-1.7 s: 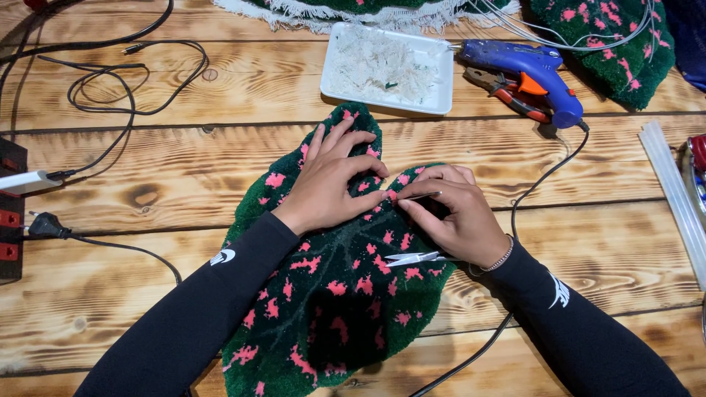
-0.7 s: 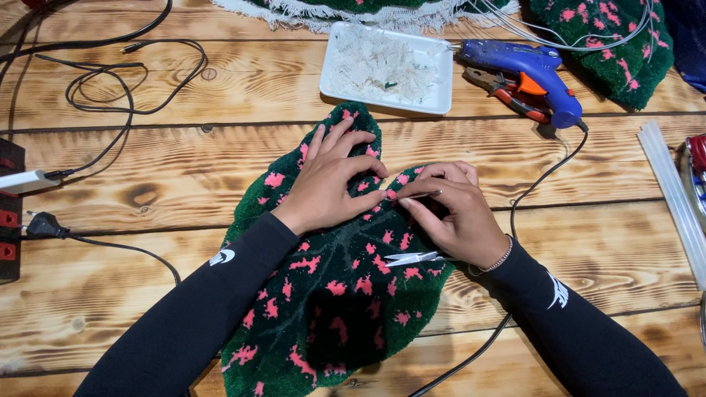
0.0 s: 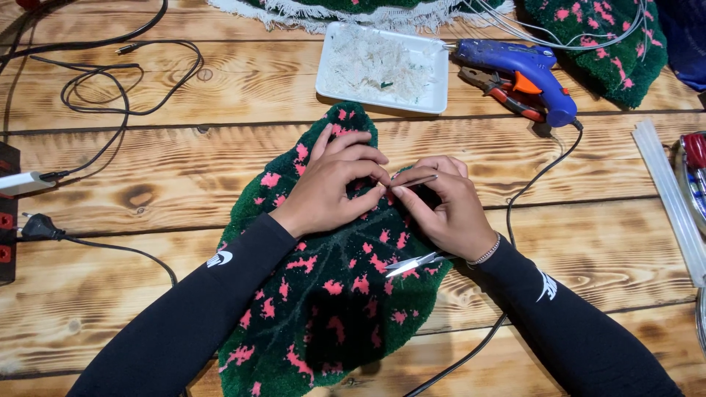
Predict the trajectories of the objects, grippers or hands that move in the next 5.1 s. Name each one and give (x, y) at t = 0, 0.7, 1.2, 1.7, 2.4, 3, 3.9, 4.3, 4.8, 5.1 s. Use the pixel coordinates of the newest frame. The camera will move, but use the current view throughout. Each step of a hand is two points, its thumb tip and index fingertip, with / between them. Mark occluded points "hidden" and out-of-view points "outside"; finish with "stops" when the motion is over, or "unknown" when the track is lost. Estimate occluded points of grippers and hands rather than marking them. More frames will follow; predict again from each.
metal tweezers: (413, 182) (406, 173) (361, 174) (364, 182) (365, 184) (366, 185) (367, 176) stops
silver scissors: (420, 261) (420, 261) (430, 255) (432, 248) (442, 233) (438, 233) (432, 231) (431, 228) stops
right hand: (398, 193)/(397, 183) (431, 200)/(429, 174) (482, 263)/(459, 237) (473, 274)/(463, 245) (475, 273)/(472, 244) (468, 271)/(465, 242) (453, 270)/(464, 252) stops

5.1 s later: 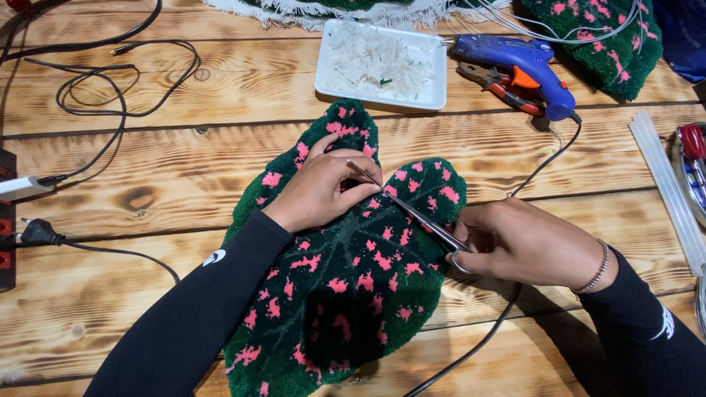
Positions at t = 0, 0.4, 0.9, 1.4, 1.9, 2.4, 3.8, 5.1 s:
metal tweezers: (365, 174) (364, 174) (365, 174) (364, 174) (363, 172) (355, 109) (364, 188) (369, 183)
left hand: (377, 191)/(374, 187) (377, 191)/(374, 189) (377, 191)/(374, 189) (377, 192)/(373, 188) (374, 187)/(374, 185) (369, 126)/(368, 123) (374, 201)/(374, 191) (379, 198)/(379, 192)
right hand: (448, 262)/(462, 247) (444, 262)/(458, 248) (442, 262)/(458, 247) (444, 261)/(459, 244) (450, 259)/(461, 242) (459, 256)/(467, 242) (465, 254)/(476, 236) (463, 259)/(476, 243)

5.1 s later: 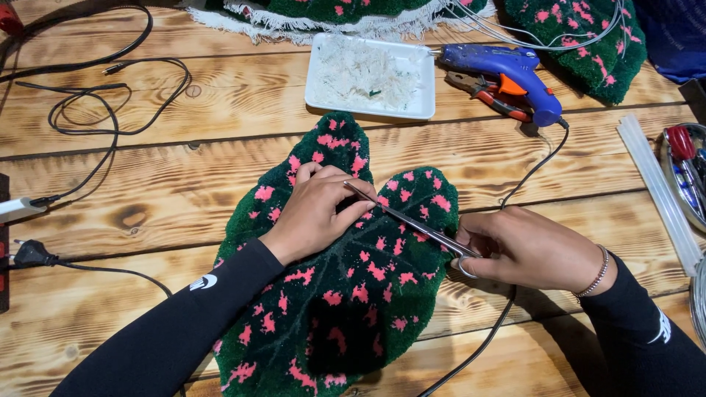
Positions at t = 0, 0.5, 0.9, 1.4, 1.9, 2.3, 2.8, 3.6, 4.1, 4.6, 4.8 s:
metal tweezers: (361, 193) (359, 188) (359, 186) (356, 184) (355, 183) (354, 183) (354, 183) (353, 91) (342, 84) (342, 194) (341, 178)
silver scissors: (428, 230) (426, 230) (425, 230) (424, 230) (422, 230) (422, 230) (419, 230) (424, 228) (437, 224) (436, 204) (425, 205)
left hand: (372, 207)/(371, 202) (372, 203)/(373, 198) (371, 202)/(372, 197) (369, 200)/(369, 197) (367, 198)/(368, 197) (367, 199)/(368, 196) (368, 199)/(368, 198) (366, 106)/(366, 104) (352, 104)/(351, 99) (352, 215)/(345, 214) (355, 209)/(353, 201)
right hand: (457, 267)/(469, 249) (454, 266)/(461, 246) (448, 265)/(461, 246) (449, 266)/(460, 247) (445, 266)/(457, 249) (447, 266)/(463, 254) (439, 264)/(454, 251) (448, 271)/(468, 249) (457, 266)/(472, 248) (455, 238)/(464, 222) (454, 234)/(446, 208)

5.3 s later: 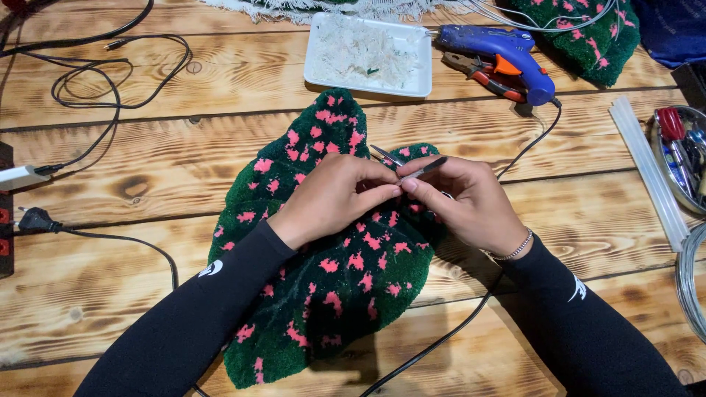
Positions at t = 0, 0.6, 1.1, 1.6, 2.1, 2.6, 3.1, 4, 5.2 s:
metal tweezers: (420, 171) (416, 187) (416, 192) (419, 189) (418, 190) (424, 185) (436, 165) (428, 108) (394, 199)
left hand: (396, 193)/(397, 184) (383, 230)/(382, 181) (380, 229)/(382, 189) (380, 226)/(383, 180) (379, 225)/(374, 172) (378, 223)/(374, 171) (379, 222)/(371, 170) (380, 218)/(368, 162) (362, 197)/(358, 162)
right hand: (411, 186)/(401, 175) (405, 202)/(407, 187) (404, 204)/(406, 194) (407, 200)/(407, 190) (405, 202)/(407, 192) (408, 197)/(408, 189) (421, 176)/(426, 163) (411, 120)/(415, 111) (385, 214)/(381, 203)

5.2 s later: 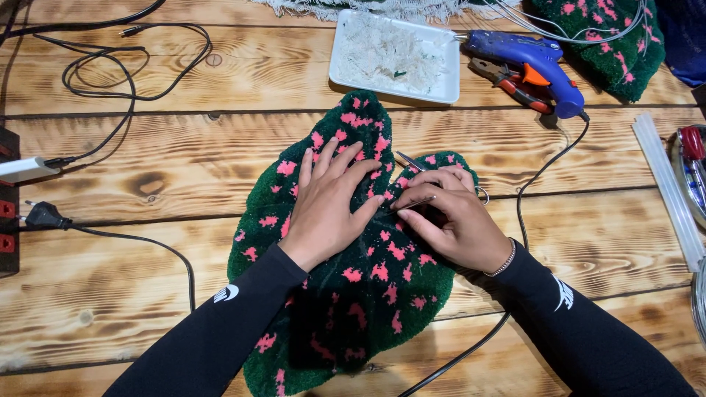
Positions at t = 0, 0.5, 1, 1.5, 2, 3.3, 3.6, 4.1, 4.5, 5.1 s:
metal tweezers: (414, 204) (416, 202) (413, 198) (421, 185) (469, 75) (432, 188) (423, 192) (423, 191) (420, 194) (449, 153)
left hand: (379, 200)/(376, 164) (381, 203)/(375, 166) (380, 202)/(376, 165) (381, 201)/(376, 166) (376, 196)/(373, 166) (390, 224)/(392, 212) (388, 227)/(389, 215) stops
right hand: (404, 219)/(400, 207) (406, 215)/(402, 204) (403, 212)/(399, 201) (408, 199)/(411, 189) (455, 82)/(460, 75) (422, 203)/(423, 188) (413, 205)/(412, 191) (415, 205)/(414, 190) (412, 207)/(410, 195) (433, 163)/(437, 155)

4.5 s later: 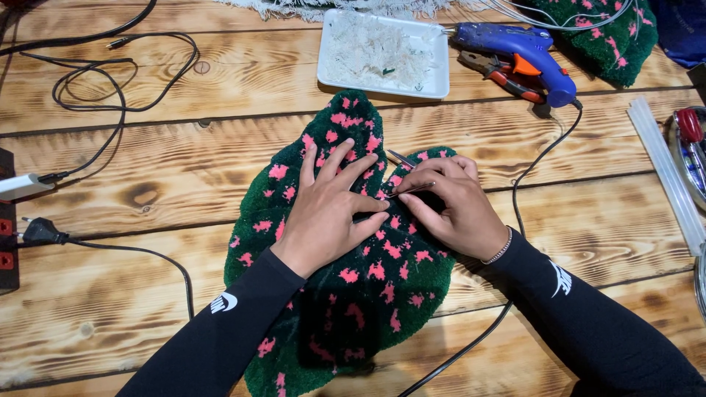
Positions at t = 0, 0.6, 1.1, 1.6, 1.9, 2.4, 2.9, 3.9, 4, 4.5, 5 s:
metal tweezers: (413, 190) (439, 147) (453, 68) (428, 153) (414, 175) (403, 188) (398, 187) (401, 188) (406, 185) (399, 190) (417, 174)
left hand: (382, 222)/(382, 212) (383, 223)/(382, 213) (381, 223)/(384, 199) (378, 214)/(373, 192) (379, 243)/(373, 203) (380, 247)/(368, 215) stops
right hand: (405, 203)/(402, 190) (424, 158)/(428, 150) (442, 78)/(447, 68) (414, 169)/(415, 156) (405, 190)/(404, 178) (397, 200)/(394, 187) (391, 199)/(387, 188) (394, 202)/(391, 191) (398, 197)/(398, 186) (392, 204)/(390, 192) (406, 189)/(405, 176)

